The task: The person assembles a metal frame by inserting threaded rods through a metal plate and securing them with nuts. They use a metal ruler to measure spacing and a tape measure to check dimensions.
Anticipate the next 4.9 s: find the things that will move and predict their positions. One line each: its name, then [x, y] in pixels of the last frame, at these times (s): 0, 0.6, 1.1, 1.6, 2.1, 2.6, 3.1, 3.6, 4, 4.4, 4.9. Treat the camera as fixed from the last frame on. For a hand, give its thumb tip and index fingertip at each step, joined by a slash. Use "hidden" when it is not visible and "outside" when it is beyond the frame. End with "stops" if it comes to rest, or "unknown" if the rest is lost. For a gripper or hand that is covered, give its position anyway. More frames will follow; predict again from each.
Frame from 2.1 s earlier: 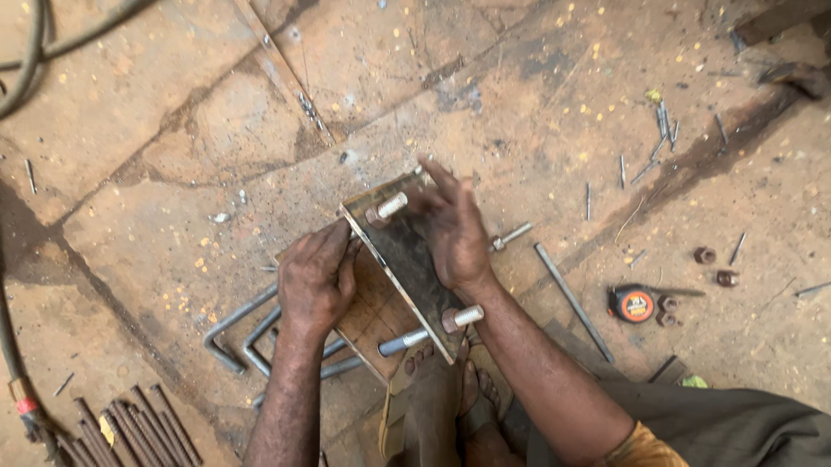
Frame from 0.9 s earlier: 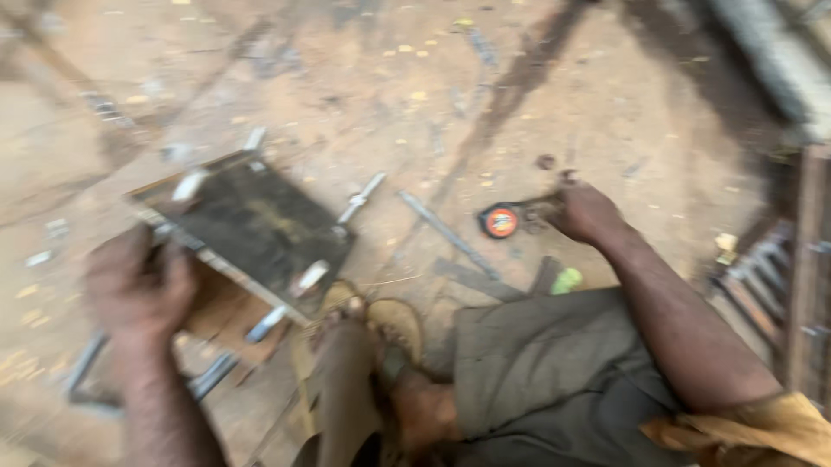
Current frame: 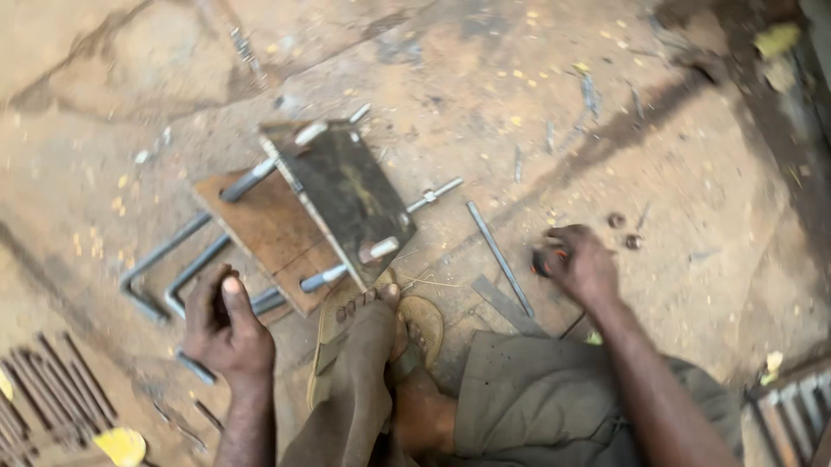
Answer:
metal frame of two plates and hooked threaded rods: [273, 240] [239, 249] [248, 243] [278, 243] [283, 247] [291, 237] [288, 236] [288, 240] [288, 242] [291, 232] [298, 236]
left hand: [232, 278]/[223, 265] [259, 257]/[222, 225] [266, 285]/[241, 247] [288, 300]/[289, 295] [262, 314]/[265, 313] [257, 322]/[254, 323] [96, 340]/[89, 340] [162, 347]/[185, 338] [185, 352]/[171, 335] [183, 352]/[175, 352] [213, 351]/[214, 340]
right hand: [539, 249]/[544, 234] [273, 231]/[311, 182] [322, 204]/[329, 174] [331, 197]/[333, 185] [334, 190]/[332, 170] [344, 181]/[344, 173] [354, 167]/[361, 158] [362, 164]/[371, 148] [357, 167]/[363, 153] [359, 159]/[370, 148] [351, 159]/[360, 153]

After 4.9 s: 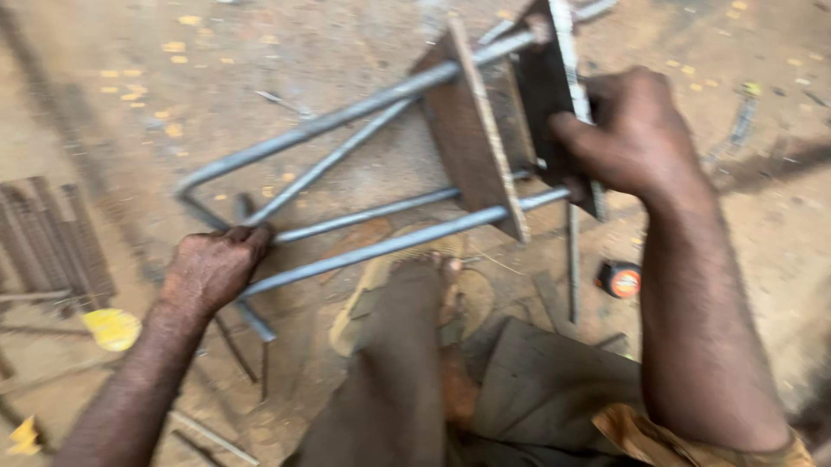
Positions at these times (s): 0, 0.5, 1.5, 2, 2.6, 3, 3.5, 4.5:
metal frame of two plates and hooked threaded rods: [415, 166] [403, 169] [391, 175] [389, 176] [377, 174] [377, 165] [389, 159] [398, 171]
left hand: [256, 250]/[259, 237] [210, 250]/[204, 270] [219, 277]/[222, 271] [197, 305]/[193, 300] [206, 285]/[222, 279] [222, 276]/[219, 270] [197, 243]/[199, 245] [212, 239]/[210, 243]
right hand: [566, 122]/[570, 116] [554, 115]/[560, 105] [563, 108]/[564, 90] [569, 103]/[569, 82] [537, 130]/[549, 154] [559, 118]/[563, 147] [566, 122]/[575, 140] [571, 117]/[573, 141]

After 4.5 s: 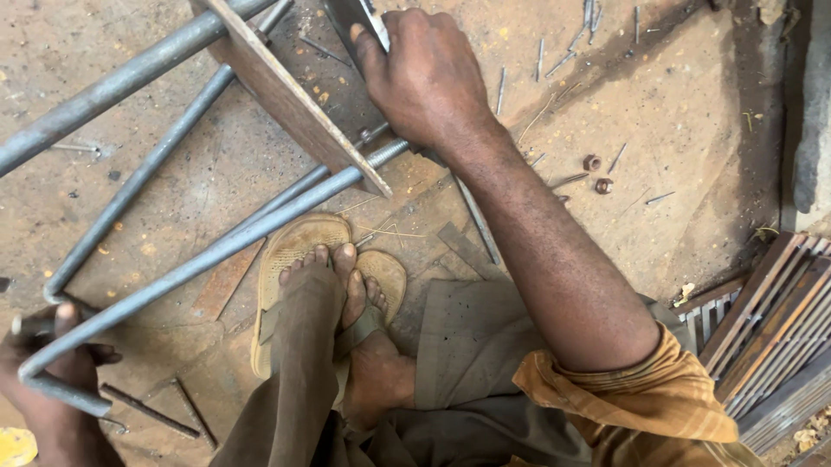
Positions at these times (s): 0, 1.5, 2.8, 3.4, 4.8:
metal frame of two plates and hooked threaded rods: [227, 162] [230, 150] [237, 148] [220, 131] [248, 128]
left hand: [69, 311]/[73, 314] outside/[7, 269] [4, 236]/[27, 227] outside/[24, 193] [35, 231]/[4, 197]
right hand: [360, 35]/[383, 61] [377, 46]/[396, 52] [318, 116]/[331, 111] [313, 119]/[332, 56] [281, 149]/[282, 151]

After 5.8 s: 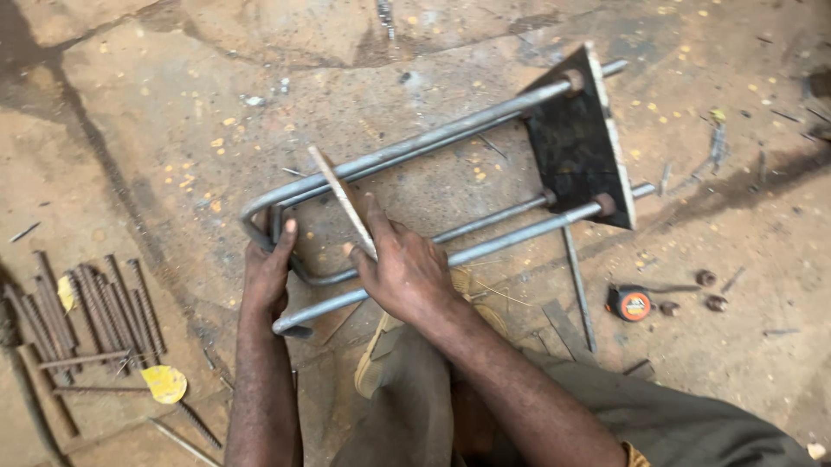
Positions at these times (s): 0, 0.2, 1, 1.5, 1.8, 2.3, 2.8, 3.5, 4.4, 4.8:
metal frame of two plates and hooked threaded rods: [435, 201] [432, 197] [476, 178] [476, 178] [442, 163] [433, 165] [428, 164] [436, 165] [411, 166] [414, 170]
rusty hex nut: [669, 309] [669, 309] [669, 309] [708, 285] [664, 242] [603, 217] [610, 187] hidden [615, 178] [612, 185]
left hand: [289, 224]/[275, 203] [256, 234]/[263, 210] [362, 261]/[356, 242] [537, 275]/[535, 244] [534, 218]/[525, 191] [528, 210]/[522, 198] [534, 208]/[529, 198] [497, 229]/[497, 195] [468, 225]/[475, 209] [470, 226]/[477, 207]
right hand: [359, 253]/[377, 194] [462, 263]/[479, 205] [674, 273]/[678, 255] [671, 273]/[681, 269] [646, 234]/[635, 234] [579, 224]/[566, 205] [584, 193]/[579, 174] [581, 162]/[577, 195] [587, 180]/[581, 171] [596, 157]/[590, 195]

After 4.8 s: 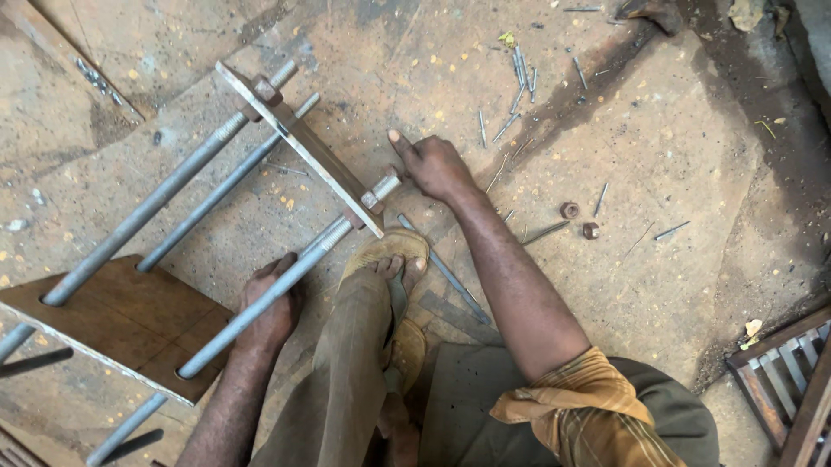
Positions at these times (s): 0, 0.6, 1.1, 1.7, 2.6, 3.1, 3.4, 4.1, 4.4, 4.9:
left hand: [295, 272]/[296, 247] [290, 278]/[294, 250] [287, 274]/[293, 249] [286, 272]/[292, 251] [290, 274]/[291, 248] [292, 276]/[288, 252] [289, 280]/[289, 251] [284, 279]/[289, 252] stops
right hand: [385, 140]/[408, 175] [397, 173]/[382, 162] [370, 161]/[403, 178] [392, 143]/[398, 152] [403, 180]/[390, 161] [404, 173]/[387, 158] [396, 170]/[385, 158] [392, 168]/[386, 163] [376, 149]/[405, 180] [387, 154]/[405, 183]

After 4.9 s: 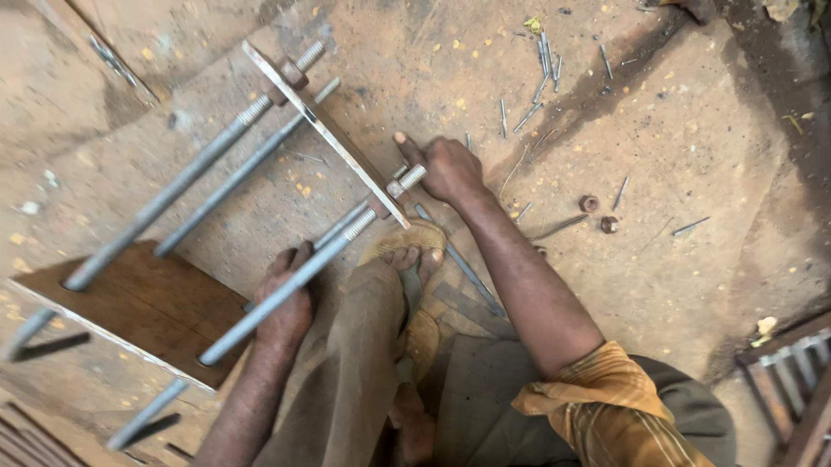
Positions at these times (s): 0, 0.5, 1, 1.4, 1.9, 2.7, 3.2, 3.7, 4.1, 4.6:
metal frame of two plates and hooked threaded rods: [227, 240] [218, 232] [208, 225] [208, 230] [212, 232] [196, 229] [199, 235] [201, 230] [199, 233] [199, 237]
rusty hex nut: [407, 163] [405, 165] [405, 165] [406, 166] [408, 166] [397, 164] [401, 173] [401, 171] [400, 172] [396, 179]
right hand: [406, 145]/[422, 174] [461, 163]/[438, 160] [462, 162]/[431, 159] [407, 163]/[405, 155] [464, 153]/[430, 158] [466, 164]/[434, 158] [460, 161]/[423, 153] [463, 161]/[428, 161] [454, 167]/[427, 158] [458, 165]/[420, 163]

